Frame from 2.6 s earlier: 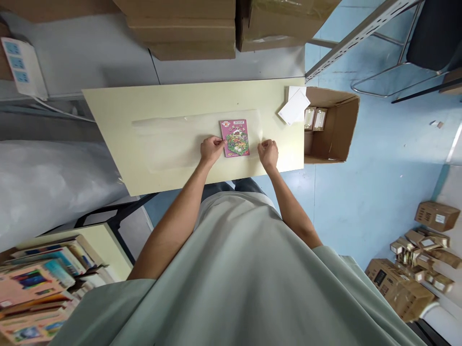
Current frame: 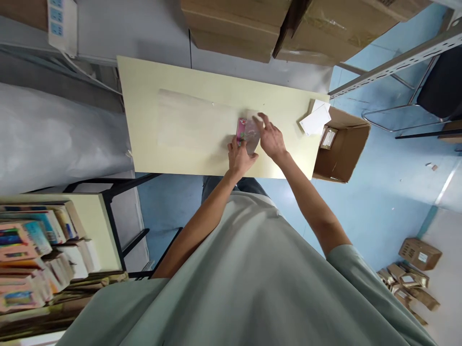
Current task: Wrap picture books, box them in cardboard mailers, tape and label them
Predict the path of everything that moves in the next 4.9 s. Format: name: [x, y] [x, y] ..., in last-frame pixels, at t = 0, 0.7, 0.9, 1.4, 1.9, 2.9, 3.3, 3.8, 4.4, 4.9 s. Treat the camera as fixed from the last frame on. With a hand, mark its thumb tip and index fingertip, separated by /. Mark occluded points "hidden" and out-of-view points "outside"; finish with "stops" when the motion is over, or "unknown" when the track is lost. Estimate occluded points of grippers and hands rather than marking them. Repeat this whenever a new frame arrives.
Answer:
pink picture book: [247, 134] [238, 132] [228, 133] [226, 134] [227, 133] [201, 130] [198, 133] [196, 134] [181, 137] [168, 136]
translucent white foam wrapping sheet: [205, 125] [198, 122] [195, 127] [200, 136] [200, 134] [186, 133] [189, 133] [190, 135] [177, 137] [166, 137]
left hand: [254, 155]/[249, 144] [235, 148]/[237, 147] [226, 148]/[227, 151] [223, 152]/[221, 159] [222, 141]/[217, 134] [193, 152]/[193, 136] [180, 158]/[182, 138] [184, 161]/[190, 144] [179, 158]/[189, 145] [151, 159]/[155, 146]
right hand: [256, 129]/[252, 120] [244, 126]/[241, 115] [237, 116]/[236, 117] [232, 115]/[232, 107] [240, 141]/[241, 135] [205, 145]/[211, 146] [192, 149]/[192, 148] [208, 152]/[214, 146] [184, 151]/[189, 150] [164, 156]/[164, 151]

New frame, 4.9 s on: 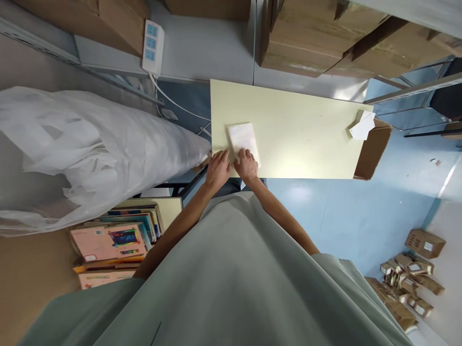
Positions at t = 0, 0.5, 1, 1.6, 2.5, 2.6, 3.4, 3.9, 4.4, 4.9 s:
pink picture book: [244, 142] [243, 146] [237, 131] [231, 114] [232, 118] stops
translucent white foam wrapping sheet: [244, 143] [243, 147] [237, 132] [231, 116] stops
left hand: [230, 163]/[230, 151] [237, 163]/[238, 152] [230, 149]/[231, 140] [222, 139]/[224, 130] [209, 161]/[212, 162] [208, 160]/[212, 160] [209, 154]/[212, 155] [210, 155]/[213, 155] [208, 155]/[212, 155] [213, 147]/[221, 140]
right hand: [237, 160]/[236, 155] [257, 152]/[257, 147] [250, 146]/[249, 139] [242, 133]/[243, 126] [240, 157]/[237, 154] [240, 158]/[237, 156] [241, 162]/[239, 162] [242, 161]/[239, 162] [240, 162]/[238, 163] [251, 158]/[249, 158]

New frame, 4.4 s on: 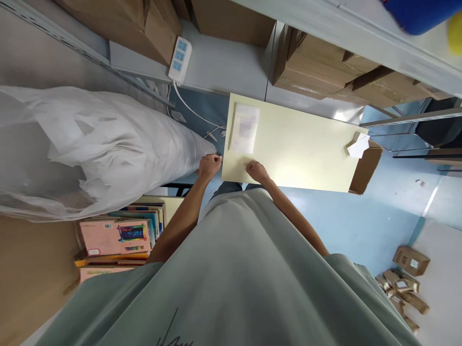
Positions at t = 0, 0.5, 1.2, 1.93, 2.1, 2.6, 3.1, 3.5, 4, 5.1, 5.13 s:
cardboard mailer box with white labels: hidden hidden outside outside outside outside outside outside [185, 331] [316, 168] [316, 167]
left hand: [219, 159]/[222, 160] [226, 153]/[233, 147] [247, 192]/[244, 186] [186, 302]/[197, 277] [167, 320]/[169, 299] [168, 318]/[149, 320] outside outside outside [285, 171]/[282, 156] [285, 171]/[283, 155]
right hand: [248, 168]/[246, 169] [259, 166]/[257, 166] [270, 172]/[267, 172] [219, 263]/[219, 247] [200, 292]/[202, 273] outside/[168, 325] outside/[172, 323] outside/[161, 331] [243, 287]/[238, 259] [348, 178]/[336, 168] [346, 178]/[334, 169]

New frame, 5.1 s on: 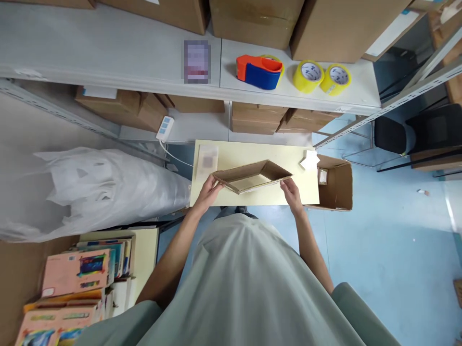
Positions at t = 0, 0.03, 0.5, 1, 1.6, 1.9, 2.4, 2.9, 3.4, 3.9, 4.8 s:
cardboard mailer box with white labels: [252, 177] [253, 176] [252, 182] [252, 181] [265, 169] [260, 168] stops
left hand: [225, 183]/[225, 173] [226, 183]/[227, 172] [229, 185]/[230, 171] [230, 187]/[231, 184] [249, 169]/[242, 169] [245, 167]/[238, 166] [234, 172]/[232, 170] [243, 178]/[242, 171] [240, 172]/[232, 148] [240, 171]/[243, 165] [239, 169]/[239, 166]
right hand: [281, 180]/[278, 177] [280, 181]/[277, 177] [276, 185]/[274, 184] [278, 171]/[271, 174] [286, 169]/[285, 173] [279, 171]/[282, 173] [285, 169]/[282, 171] [275, 176]/[273, 173] [276, 171]/[281, 171] [277, 170]/[275, 166] [279, 167]/[278, 169]

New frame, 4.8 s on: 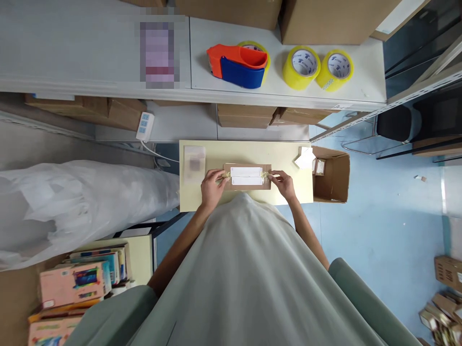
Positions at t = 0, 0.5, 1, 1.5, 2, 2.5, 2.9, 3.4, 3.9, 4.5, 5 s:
orange and blue tape dispenser: [238, 65] [238, 65] [238, 65] [238, 65] [238, 65] [238, 65] [238, 65] [237, 63] [240, 75] [248, 174] [252, 193]
left hand: [226, 177]/[226, 174] [228, 177]/[234, 171] [226, 176]/[229, 172] [226, 182]/[228, 178] [226, 184]/[229, 178] [228, 163]/[232, 159] [228, 119]/[235, 115] [221, 108]/[231, 102] [208, 144]/[216, 139] [214, 179]/[219, 170] [236, 202]/[233, 193]
right hand: [269, 175]/[269, 175] [270, 178]/[269, 177] [270, 173]/[270, 172] [267, 180]/[266, 179] [267, 179]/[266, 179] [271, 162]/[271, 159] [248, 102]/[252, 85] [233, 76]/[240, 52] [232, 89]/[247, 70] [242, 188]/[258, 170] [247, 207]/[263, 189]

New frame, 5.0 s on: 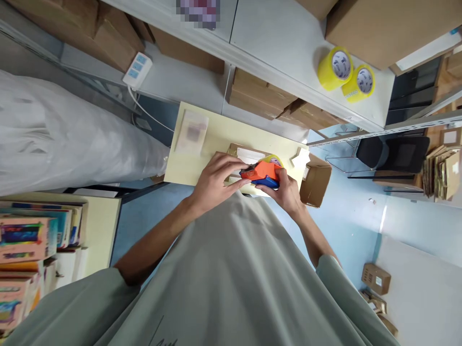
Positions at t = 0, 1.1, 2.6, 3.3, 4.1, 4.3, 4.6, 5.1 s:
cardboard mailer box with white labels: [248, 159] [248, 159] [248, 159] [238, 161] [241, 165] [238, 163] [238, 162] [239, 166]
orange and blue tape dispenser: [262, 174] [261, 181] [256, 191] [255, 142] [238, 141] [243, 145] [244, 146] [244, 155]
left hand: [249, 178]/[249, 168] [247, 181]/[248, 174] [241, 179]/[239, 182] [228, 151]/[222, 156] [232, 166]/[229, 164] [230, 165]/[228, 157] [241, 166]/[235, 147] [244, 166]/[242, 155]
right hand: [253, 187]/[269, 174] [253, 193]/[267, 183] [248, 195]/[267, 193] [235, 140]/[267, 149] [217, 137]/[248, 145] [222, 145]/[252, 149] [223, 145]/[253, 151] [225, 156]/[249, 153]

